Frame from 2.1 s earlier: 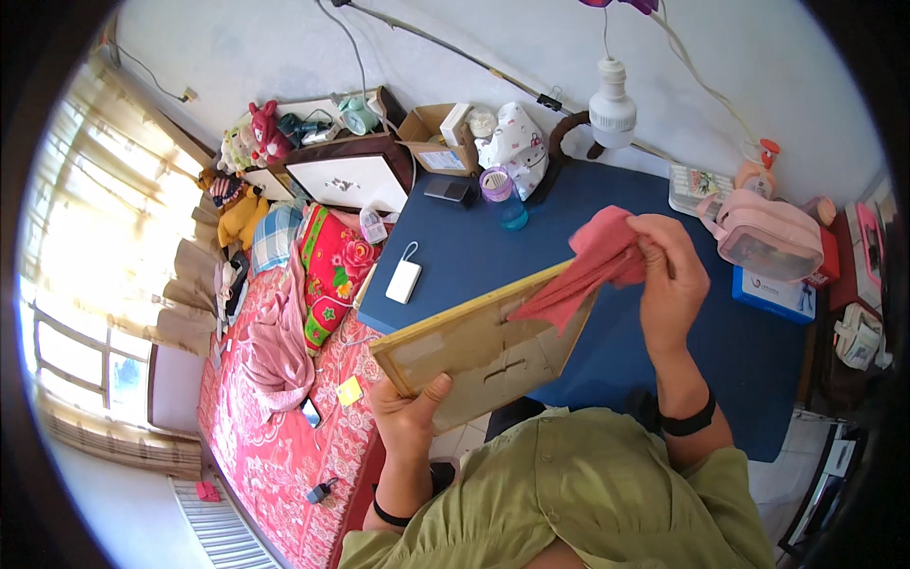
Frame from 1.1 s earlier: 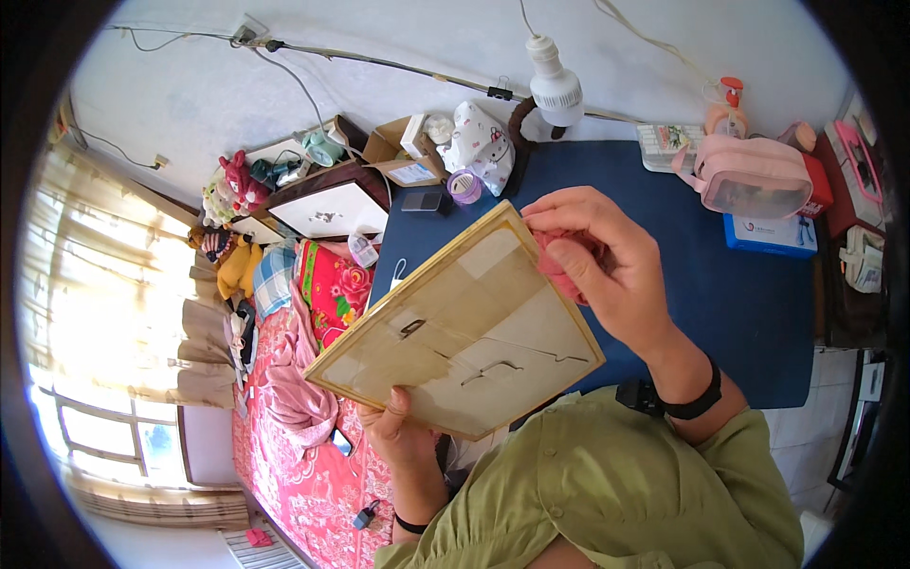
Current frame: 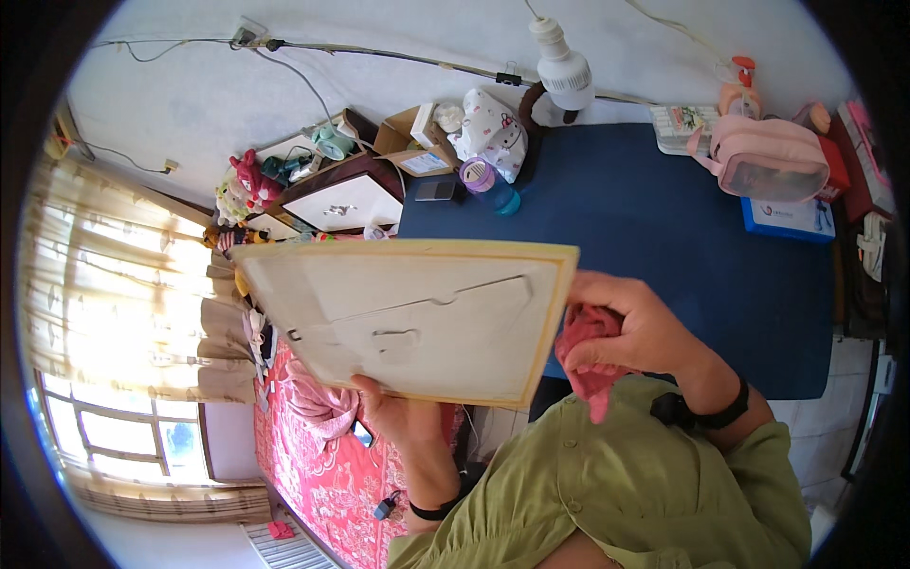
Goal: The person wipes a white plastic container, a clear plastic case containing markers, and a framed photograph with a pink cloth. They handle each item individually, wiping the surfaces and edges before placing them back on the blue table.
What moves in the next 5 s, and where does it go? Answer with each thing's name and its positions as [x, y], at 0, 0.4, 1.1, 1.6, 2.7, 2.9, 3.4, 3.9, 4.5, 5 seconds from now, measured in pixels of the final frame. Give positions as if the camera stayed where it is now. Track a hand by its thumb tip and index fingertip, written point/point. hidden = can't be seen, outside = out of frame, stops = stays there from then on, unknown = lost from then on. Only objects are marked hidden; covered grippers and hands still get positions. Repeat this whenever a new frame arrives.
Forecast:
gold-edged framed photograph: [412, 321] [490, 298] [518, 313] [483, 348] [434, 307] [477, 287] [549, 356] [528, 314] [542, 324] [539, 325]
pink cloth: [587, 351] [650, 327] [660, 277] [598, 212] [649, 327] [669, 337] [696, 354] [663, 305] [605, 234] [494, 248]
left hand: [351, 379]/[365, 340] [335, 387]/[371, 330] [429, 378]/[421, 343] [400, 400]/[404, 359] [364, 385]/[371, 353] [398, 376]/[385, 345] [487, 403]/[501, 385] [427, 392]/[450, 336] [490, 368]/[486, 340] [490, 370]/[479, 348]
right hand: [565, 347]/[555, 315] [616, 301]/[604, 285] [651, 209]/[627, 235] [577, 264]/[570, 183] [636, 302]/[639, 303] [649, 272]/[642, 309] [661, 268]/[625, 276] [669, 257]/[637, 239] [625, 244]/[626, 188] [490, 324]/[469, 298]

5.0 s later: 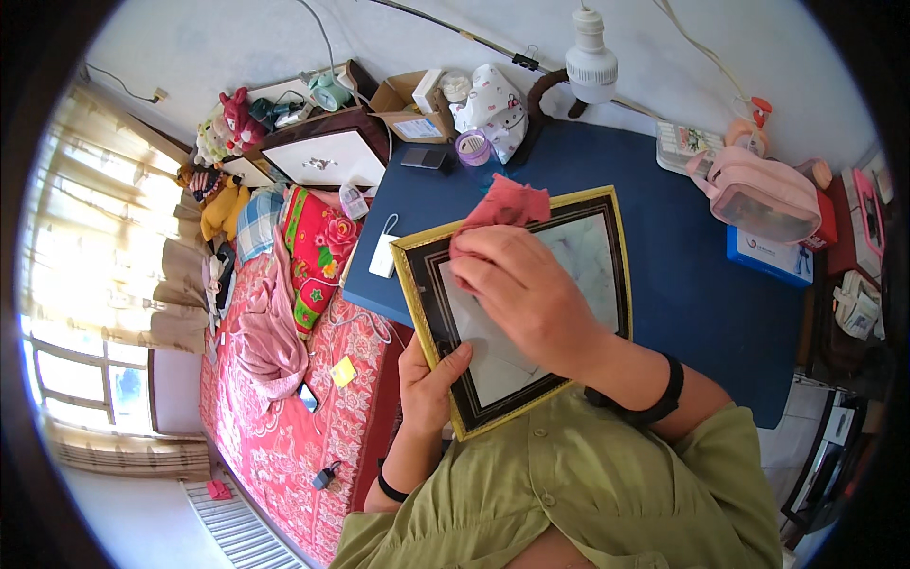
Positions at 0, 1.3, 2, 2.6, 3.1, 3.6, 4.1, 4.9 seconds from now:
gold-edged framed photograph: [523, 306] [541, 311] [520, 295] [463, 283] [469, 283] [496, 278] [478, 283] [588, 303]
pink cloth: [498, 216] [460, 256] [466, 305] [503, 351] [651, 263] [664, 253] [606, 270] [638, 317]
left hand: [466, 346]/[457, 321] [463, 337]/[470, 315] [419, 317]/[446, 301] [375, 313]/[387, 296] [364, 325]/[373, 306] [391, 308]/[400, 293] [373, 324]/[384, 300] [547, 330]/[547, 312]
right hand: [479, 295]/[464, 264] [466, 314]/[435, 265] [471, 348]/[445, 325] [529, 378]/[497, 384] [658, 267]/[642, 246] [666, 257]/[666, 219] [618, 299]/[599, 281] [630, 318]/[636, 293]

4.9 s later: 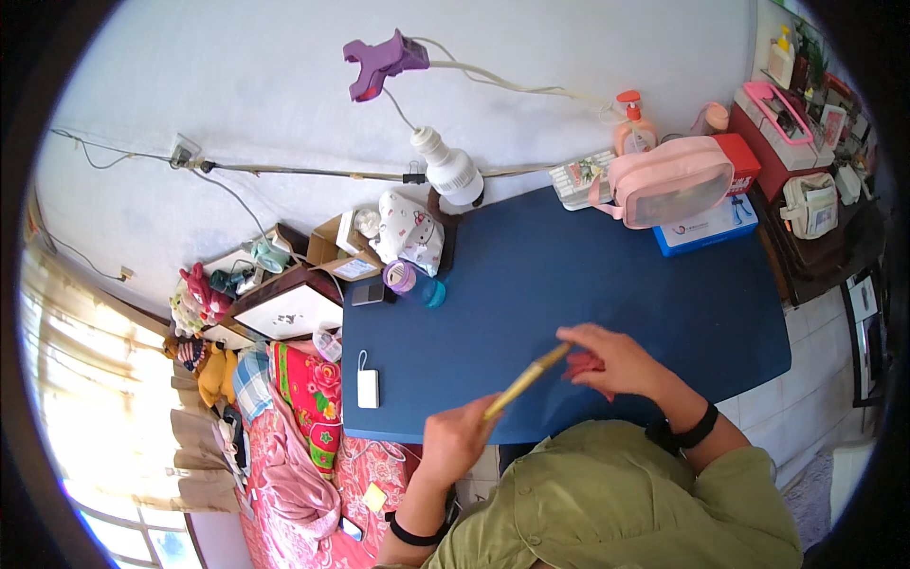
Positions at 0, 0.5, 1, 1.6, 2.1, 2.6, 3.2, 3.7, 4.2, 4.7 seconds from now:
gold-edged framed photograph: [528, 378] [563, 283] [530, 200] [510, 180] [502, 176] stops
pink cloth: [583, 367] [621, 320] [575, 236] [551, 203] [550, 191] [577, 294] [605, 338] [605, 333] [632, 384] [603, 394]
white power bank with strap: [368, 388] [368, 388] [368, 388] [368, 388] [368, 388] [368, 388] [368, 388] [368, 388] [368, 388] [396, 395]
left hand: [498, 415]/[493, 401] [474, 385]/[448, 357] [497, 420]/[447, 401] unknown
right hand: [576, 371]/[573, 348] [616, 286]/[618, 277] [569, 203]/[575, 196] [543, 174]/[551, 175] [539, 164]/[553, 163] [570, 265]/[575, 266] [617, 345]/[605, 329] [616, 342]/[610, 325] [631, 389]/[631, 370] [606, 399]/[610, 385]

